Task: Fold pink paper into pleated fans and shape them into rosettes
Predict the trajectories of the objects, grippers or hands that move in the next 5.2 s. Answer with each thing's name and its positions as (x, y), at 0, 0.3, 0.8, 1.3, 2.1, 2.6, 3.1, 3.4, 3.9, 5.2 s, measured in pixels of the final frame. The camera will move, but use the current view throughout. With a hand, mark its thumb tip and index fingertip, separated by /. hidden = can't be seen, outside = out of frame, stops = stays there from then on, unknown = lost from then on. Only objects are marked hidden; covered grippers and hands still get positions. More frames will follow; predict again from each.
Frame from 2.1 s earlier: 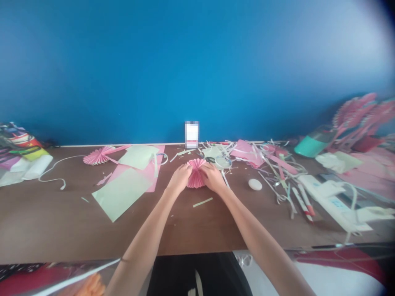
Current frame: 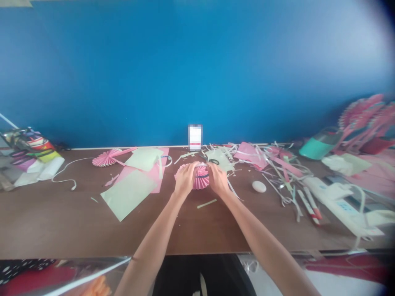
white tape roll: (202, 171) (202, 172) (206, 164) (205, 165) (205, 165) (208, 165) (210, 166) (207, 167) (208, 169) (209, 171)
left hand: (196, 170)/(199, 162) (192, 169)/(198, 160) (199, 168)/(200, 160) (198, 166)/(197, 164) (195, 167)/(196, 167) (195, 169)/(197, 171) (198, 167)/(197, 158) (196, 166)/(197, 165) (197, 167)/(196, 167) (200, 171)/(201, 165)
right hand: (209, 169)/(204, 164) (207, 169)/(204, 165) (203, 170)/(202, 171) (201, 172)/(201, 173) (201, 173)/(201, 173) (203, 170)/(203, 167) (206, 170)/(201, 167) (202, 173)/(198, 168) (204, 172)/(201, 169) (205, 172)/(203, 173)

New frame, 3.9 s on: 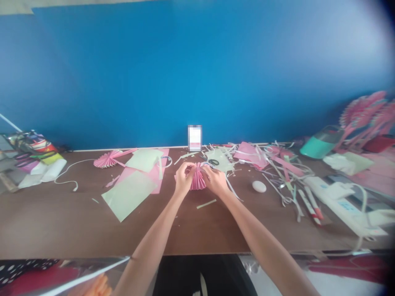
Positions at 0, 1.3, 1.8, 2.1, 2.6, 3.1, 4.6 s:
white tape roll: (207, 169) (209, 171) (209, 173) (208, 173) (224, 170) (234, 173) (233, 174)
left hand: (196, 167)/(196, 167) (200, 172)/(201, 165) (200, 170)/(201, 171) (200, 170)/(200, 173) (179, 161)/(179, 157) (194, 171)/(197, 167) (196, 177)/(202, 164)
right hand: (203, 172)/(201, 169) (205, 172)/(202, 173) (205, 174)/(202, 174) (203, 174)/(201, 175) (217, 167)/(213, 161) (215, 166)/(213, 163) (204, 173)/(200, 172)

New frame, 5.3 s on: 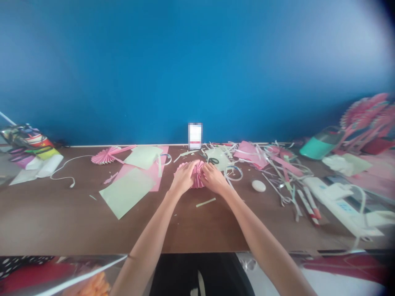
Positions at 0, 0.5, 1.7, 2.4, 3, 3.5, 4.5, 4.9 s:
left hand: (195, 173)/(200, 160) (189, 178)/(197, 174) (188, 178)/(193, 173) (188, 178)/(194, 172) (188, 178)/(193, 168) (189, 178)/(194, 171) (189, 176)/(192, 175) (190, 176)/(193, 175)
right hand: (202, 174)/(201, 174) (208, 169)/(207, 168) (205, 181)/(200, 176) (203, 172)/(200, 173) (200, 174)/(193, 172) (200, 174)/(195, 173) (200, 176)/(199, 178) (201, 177)/(201, 178)

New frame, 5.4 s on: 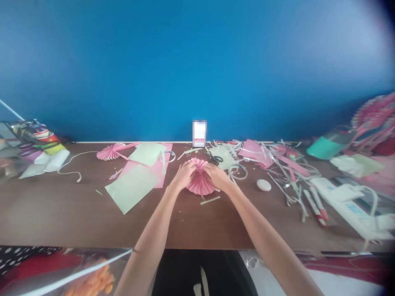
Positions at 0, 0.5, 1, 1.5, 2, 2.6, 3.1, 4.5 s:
right hand: (206, 173)/(202, 173) (208, 173)/(204, 174) (205, 173)/(205, 175) (209, 172)/(209, 173) (208, 174)/(207, 174) (208, 171)/(205, 173) (211, 166)/(210, 166) (204, 172)/(202, 172)

